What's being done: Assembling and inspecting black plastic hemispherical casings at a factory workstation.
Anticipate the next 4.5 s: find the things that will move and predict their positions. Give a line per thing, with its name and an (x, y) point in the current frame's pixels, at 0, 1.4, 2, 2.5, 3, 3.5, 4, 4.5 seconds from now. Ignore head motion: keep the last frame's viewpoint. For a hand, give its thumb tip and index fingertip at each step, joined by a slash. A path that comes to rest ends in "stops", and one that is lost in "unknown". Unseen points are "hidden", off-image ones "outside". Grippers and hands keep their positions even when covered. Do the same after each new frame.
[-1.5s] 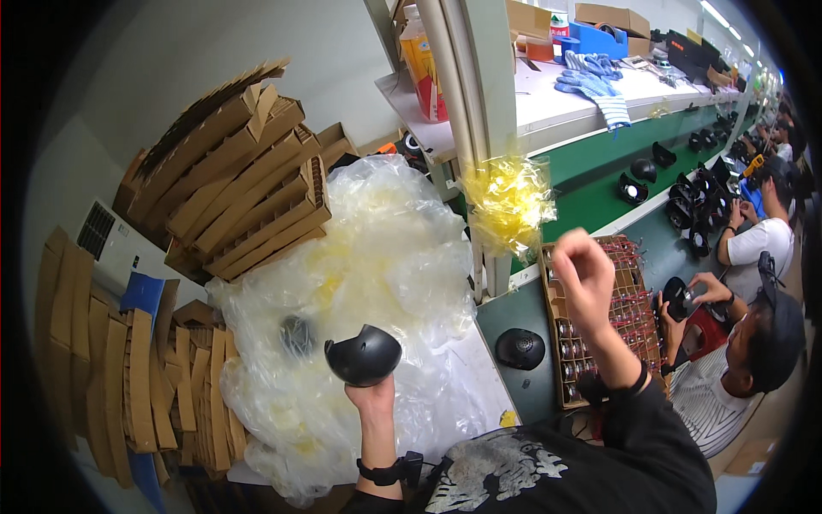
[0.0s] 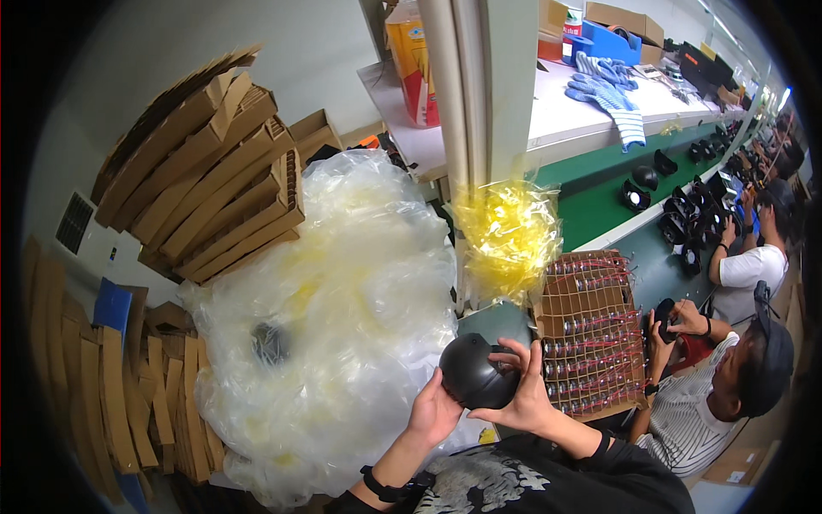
black plastic hemispherical casing: (478, 373) hidden hidden (584, 284) stops
perforated black hemispherical casing: (270, 342) (266, 336) (316, 388) (366, 456) (405, 484) (423, 489) (424, 477) (412, 492)
black plastic hemispherical casing: (270, 342) (266, 336) (316, 388) (366, 456) (405, 484) (423, 489) (424, 477) (412, 492)
left hand: (437, 366)/(462, 355) (283, 352)/(263, 338) (339, 413)/(315, 392) (390, 467)/(361, 441) (374, 469)/(389, 446) (376, 414)/(406, 400) (398, 430)/(406, 403) (397, 438)/(387, 404)
right hand: (471, 419)/(541, 340) (580, 301)/(575, 296) (520, 388)/(514, 369) (531, 294)/(526, 288) (573, 277)/(602, 231) (457, 469)/(430, 395) (466, 438)/(443, 382) (486, 424)/(486, 409)

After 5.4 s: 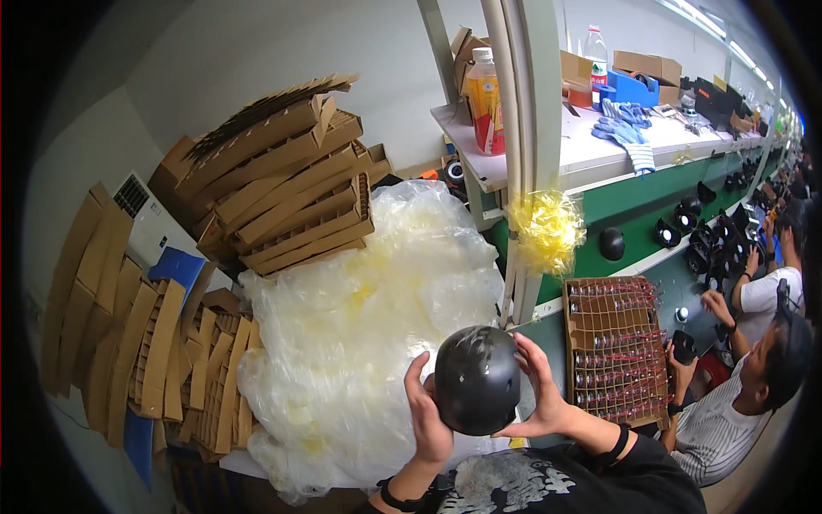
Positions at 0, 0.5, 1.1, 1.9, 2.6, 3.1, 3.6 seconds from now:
perforated black hemispherical casing: (477, 380) (468, 388) (457, 389) (459, 386) (467, 330) (462, 349) (489, 385)
black plastic hemispherical casing: (477, 380) (468, 388) (465, 399) (464, 396) (467, 330) (469, 358) (480, 378)
left hand: (427, 403)/(421, 359) (438, 418)/(417, 380) (480, 445)/(460, 435) (485, 436)/(465, 424) (445, 329)/(431, 314) (431, 361)/(416, 333) (464, 408)/(436, 358)
right hand: (496, 432)/(530, 347) (510, 409)/(520, 389) (513, 396)/(523, 392) (510, 384)/(519, 383) (509, 406)/(520, 406) (550, 268)/(560, 273) (529, 387)/(520, 324)

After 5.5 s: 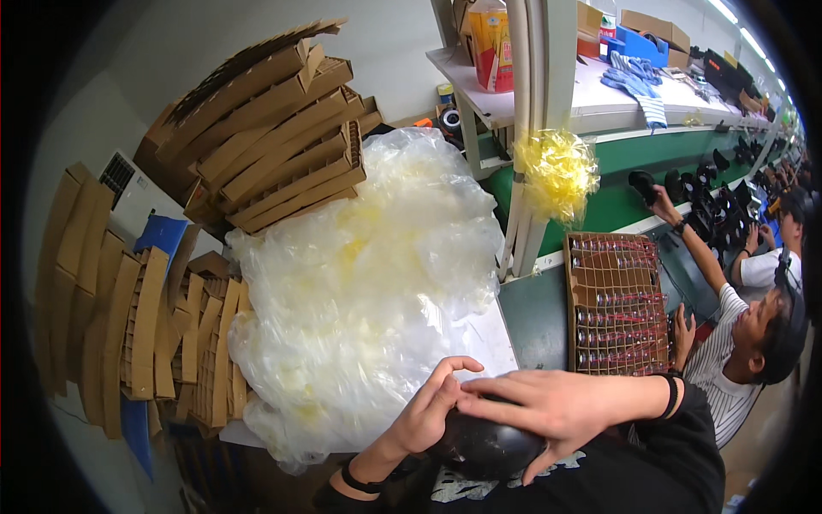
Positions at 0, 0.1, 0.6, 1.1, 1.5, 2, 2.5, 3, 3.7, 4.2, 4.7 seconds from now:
perforated black hemispherical casing: (485, 442) (485, 453) (497, 461) (509, 463) (510, 441) (495, 440) (495, 432) (517, 395) (510, 432) (515, 444) (526, 434)
black plastic hemispherical casing: (491, 442) (490, 453) (507, 461) (522, 462) (517, 441) (503, 441) (495, 432) (521, 396) (514, 433) (524, 442) (532, 435)
left hand: (453, 376)/(475, 365) (465, 386)/(483, 377) (469, 412)/(497, 401) (479, 426)/(501, 422) (484, 400)/(504, 398) (477, 395)/(487, 385) (450, 419)/(468, 383) (492, 383)/(488, 359) (490, 390)/(502, 381) (488, 408)/(500, 405) (504, 398)/(516, 390)
right hand: (530, 472)/(466, 401) (531, 479)/(467, 424) (544, 475)/(501, 411) (559, 478)/(519, 419) (548, 458)/(512, 392) (532, 457)/(493, 397) (534, 451)/(508, 354) (536, 439)/(526, 330) (535, 450)/(513, 385) (545, 458)/(530, 397) (560, 468)/(537, 389)

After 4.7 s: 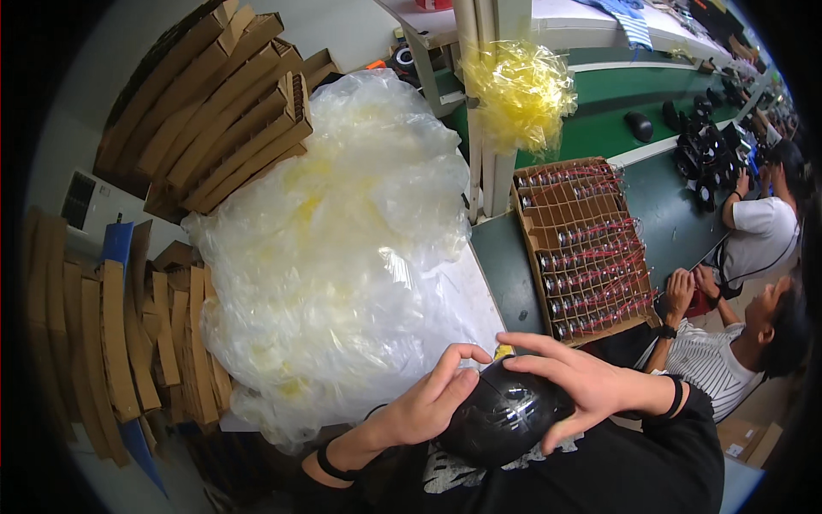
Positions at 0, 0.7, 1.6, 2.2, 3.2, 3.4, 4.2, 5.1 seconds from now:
perforated black hemispherical casing: (501, 416) (470, 368) (467, 359) (468, 371) (457, 362) (454, 361) (443, 376) (463, 415)
black plastic hemispherical casing: (509, 416) (475, 368) (472, 360) (473, 372) (462, 362) (459, 361) (451, 376) (474, 414)
strip of clear yellowish tape: hidden (483, 357) (478, 355) (479, 357) (461, 346) (461, 347) (599, 173) hidden
left hand: (473, 372)/(488, 359) (443, 384)/(429, 329) (426, 380)/(409, 326) (430, 377)/(424, 331) (442, 377)/(422, 319) (444, 376)/(423, 321) (427, 424)/(410, 341) (441, 447)/(437, 330)
right hand: (543, 455)/(509, 367) (507, 395)/(503, 371) (523, 395)/(510, 377) (519, 400)/(509, 377) (495, 354)/(488, 344) (483, 381)/(483, 352) (630, 147)/(624, 163) (517, 446)/(439, 355)

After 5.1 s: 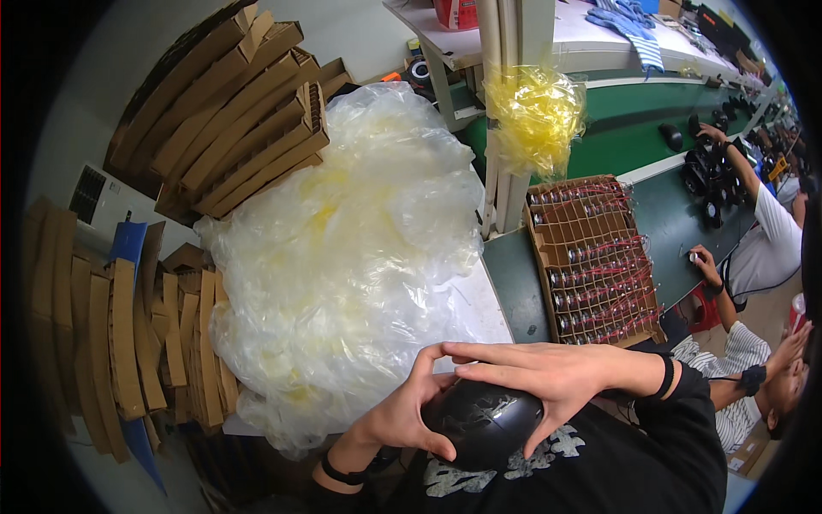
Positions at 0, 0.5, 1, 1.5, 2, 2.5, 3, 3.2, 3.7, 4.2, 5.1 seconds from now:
perforated black hemispherical casing: (480, 424) (486, 439) (494, 433) (493, 442) (490, 455) (484, 466) (481, 467) (488, 462) (493, 433) (464, 405) (460, 278)
black plastic hemispherical casing: (491, 424) (498, 440) (508, 434) (513, 448) (514, 458) (501, 469) (497, 468) (505, 457) (502, 434) (474, 404) (550, 345)
strip of clear yellowish tape: hidden hidden hidden (512, 418) (514, 439) (514, 457) (570, 337) (586, 281) (603, 160) hidden hidden
left hand: (458, 455)/(455, 343) (474, 440)/(480, 372) (480, 432)/(489, 370) (482, 460)/(493, 366) (487, 432)/(509, 379) (496, 408)/(518, 421) (514, 416)/(540, 393) (514, 408)/(544, 393) (483, 396)/(515, 384) (425, 352)/(479, 351) (423, 269)/(446, 258)
right hand: (529, 454)/(462, 367) (535, 449)/(491, 378) (551, 436)/(521, 363) (539, 426)/(523, 397) (534, 430)/(533, 419) (539, 461)/(540, 456) (534, 482)/(541, 453) (574, 502)/(531, 487) (621, 134)/(618, 144) (553, 240)/(537, 256) (565, 340)/(543, 322)

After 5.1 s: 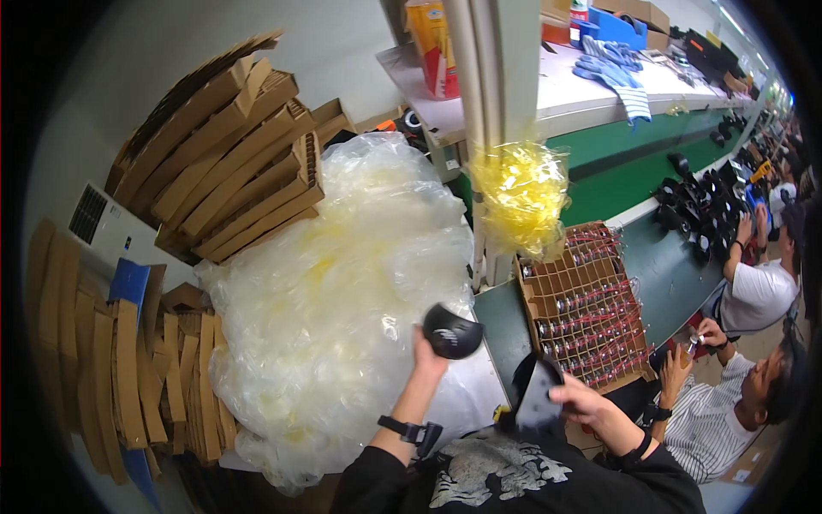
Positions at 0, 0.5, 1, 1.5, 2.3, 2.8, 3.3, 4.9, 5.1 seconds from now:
perforated black hemispherical casing: (452, 332) (502, 349) (504, 351) (504, 351) (504, 351) (504, 351) hidden hidden hidden
black plastic hemispherical casing: (537, 396) (553, 343) (561, 312) (547, 205) (558, 212) hidden hidden hidden hidden
left hand: (416, 323)/(439, 312) (485, 324)/(473, 317) (527, 369)/(528, 366) (529, 248)/(466, 197) (519, 200)/(445, 170) (353, 454)/(314, 432) outside outside outside
right hand: (549, 394)/(530, 375) (581, 334)/(555, 340) (580, 298)/(560, 298) (565, 192)/(554, 201) (583, 194)/(576, 182) unknown

